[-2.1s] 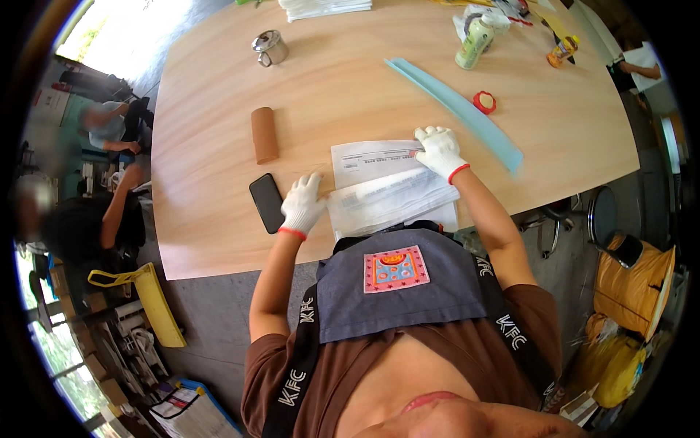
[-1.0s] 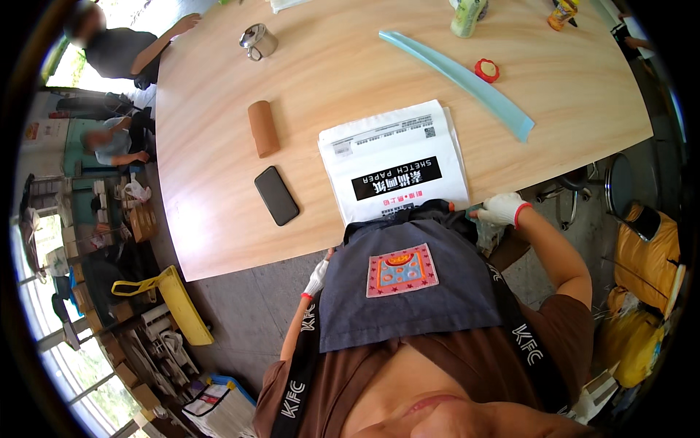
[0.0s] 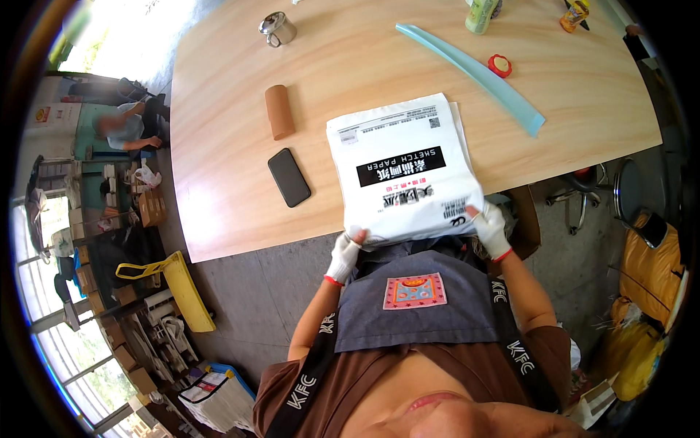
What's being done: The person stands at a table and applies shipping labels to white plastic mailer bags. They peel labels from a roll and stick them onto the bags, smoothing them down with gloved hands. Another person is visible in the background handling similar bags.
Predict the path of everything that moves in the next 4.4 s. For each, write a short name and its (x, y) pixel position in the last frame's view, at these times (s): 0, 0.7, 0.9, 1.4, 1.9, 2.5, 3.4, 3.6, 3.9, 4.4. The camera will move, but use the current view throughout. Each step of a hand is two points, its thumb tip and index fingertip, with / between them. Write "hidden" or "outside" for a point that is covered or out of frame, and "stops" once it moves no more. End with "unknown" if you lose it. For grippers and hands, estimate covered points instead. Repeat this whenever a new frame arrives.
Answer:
stack of white printed plastic bags: (407, 184) (340, 74) (375, 131) (362, 138) (365, 126) (368, 118) stops
left hand: (363, 228)/(363, 224) (310, 120)/(308, 104) (346, 160)/(341, 148) (352, 208)/(345, 197) (360, 206)/(357, 201) (346, 209)/(339, 204) (344, 205)/(340, 204) stops
right hand: (467, 206)/(463, 203) (424, 73)/(413, 66) (429, 127)/(429, 125) (426, 122)/(420, 107) (349, 107)/(332, 89) (455, 136)/(458, 118) (444, 119)/(441, 104) stops

